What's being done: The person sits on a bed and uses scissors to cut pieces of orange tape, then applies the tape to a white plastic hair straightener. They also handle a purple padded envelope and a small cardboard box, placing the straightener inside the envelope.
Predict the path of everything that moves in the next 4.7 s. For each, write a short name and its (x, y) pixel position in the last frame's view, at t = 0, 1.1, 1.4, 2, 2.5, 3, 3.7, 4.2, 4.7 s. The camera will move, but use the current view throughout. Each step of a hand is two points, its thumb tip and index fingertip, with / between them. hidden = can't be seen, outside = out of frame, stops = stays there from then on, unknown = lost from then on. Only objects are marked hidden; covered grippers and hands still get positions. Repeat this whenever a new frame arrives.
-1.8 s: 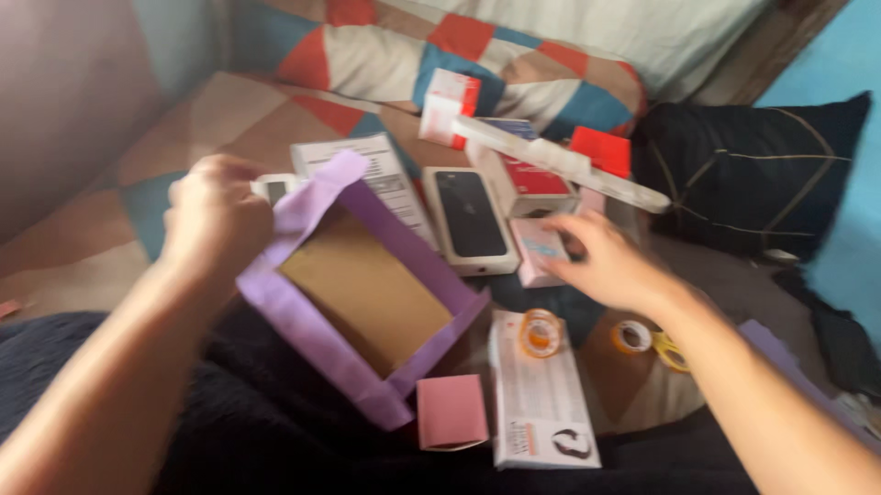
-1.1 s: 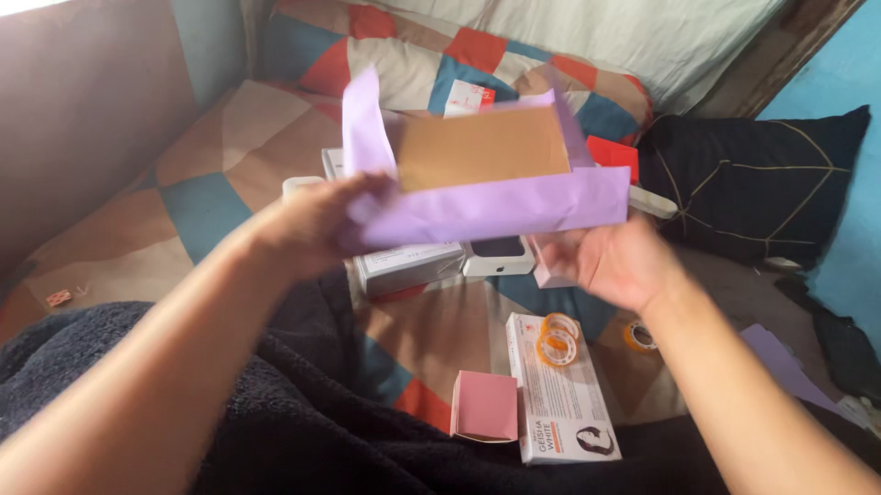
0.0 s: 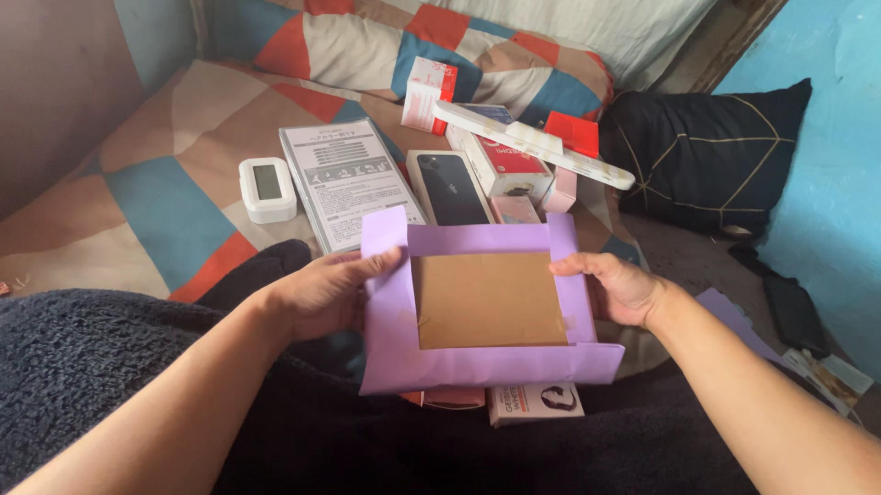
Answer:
cardboard box wrapped in purple paper: (489, 302) (525, 309) (424, 235) (389, 251) (413, 249) (418, 248) (417, 272) (417, 273) (414, 284)
left hand: (386, 247)/(412, 257) (431, 259)/(415, 253) (340, 174)/(342, 164) (319, 212)/(319, 183) (349, 198)/(351, 192) (476, 177)/(467, 167) (441, 226)/(463, 201) (458, 195)/(443, 196) (448, 206)/(450, 199)
right hand: (557, 264)/(531, 269) (578, 254)/(579, 248) (492, 193)/(499, 193) (475, 209)/(464, 188) (480, 207)/(470, 198) (475, 201)/(490, 193) (474, 215)/(466, 205) (477, 211)/(480, 195) (470, 212)/(475, 193)

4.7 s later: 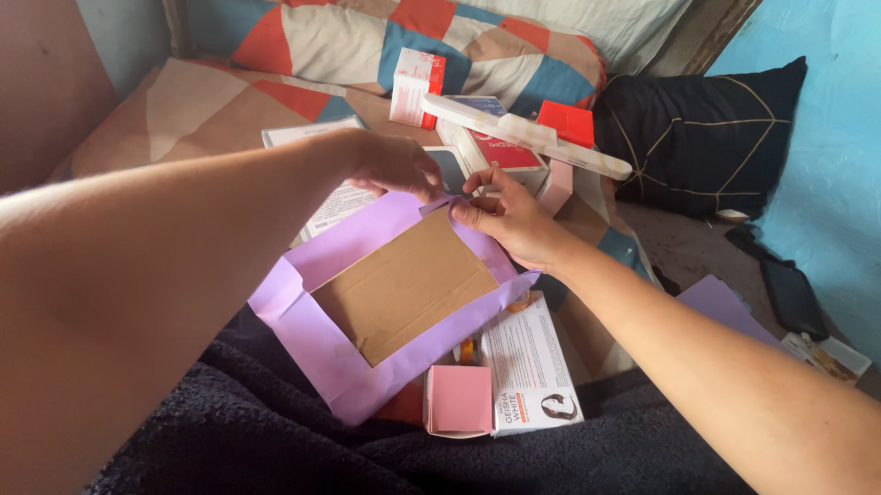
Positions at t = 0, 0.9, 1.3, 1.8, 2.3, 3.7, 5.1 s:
cardboard box wrapped in purple paper: (403, 289) (402, 308) (420, 328) (435, 335) (449, 309) (432, 275) (413, 300)
left hand: (436, 205)/(438, 196) (448, 243)/(433, 228) (449, 277)/(438, 262) (467, 286)/(464, 284) (454, 264)/(459, 243) (448, 188)/(449, 203) (400, 213)/(400, 235)
right hand: (460, 210)/(464, 190) (451, 225)/(439, 210) (466, 255)/(456, 251) (469, 259)/(464, 256) (498, 233)/(494, 218) (462, 177)/(454, 146) (624, 163)/(627, 164)

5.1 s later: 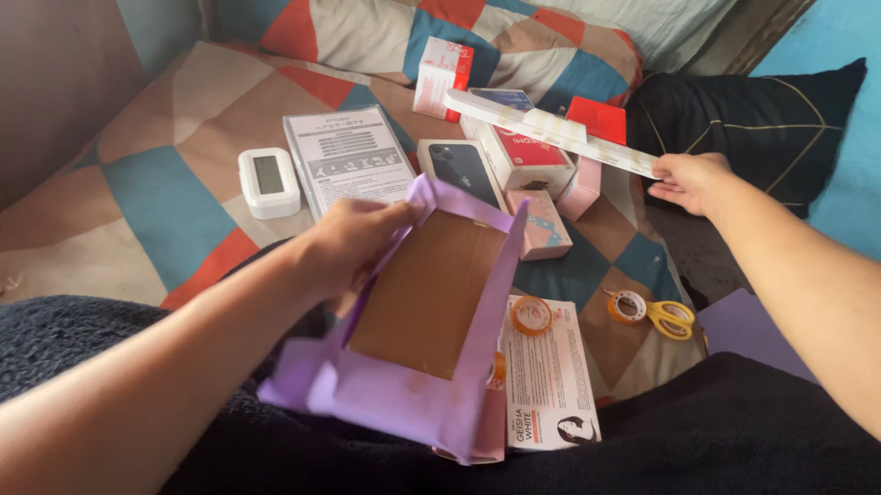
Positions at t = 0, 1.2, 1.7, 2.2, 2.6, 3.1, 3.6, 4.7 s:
cardboard box wrapped in purple paper: (424, 302) (433, 159) (429, 165) (460, 223) (463, 337) (478, 354) (472, 376) (488, 381)
long white plastic hair straightener: (553, 133) (574, 120) (558, 140) stops
small strip of clear tape: hidden (641, 148) (748, 181) (624, 199) (433, 228) (412, 248) (417, 267) (434, 289)
left hand: (416, 211)/(414, 234) (490, 137)/(483, 144) (482, 137)/(475, 142) (459, 104)/(437, 129) (395, 261)/(362, 234) (406, 276)/(378, 254) (393, 304)/(387, 230) (422, 307)/(416, 304)
right hand: (656, 168)/(660, 169) (687, 147)/(682, 131) (757, 187)/(770, 182) (748, 9)/(724, 89) (479, 219)/(451, 236) (435, 244)/(444, 258) (447, 230)/(433, 271) (450, 283)/(471, 283)

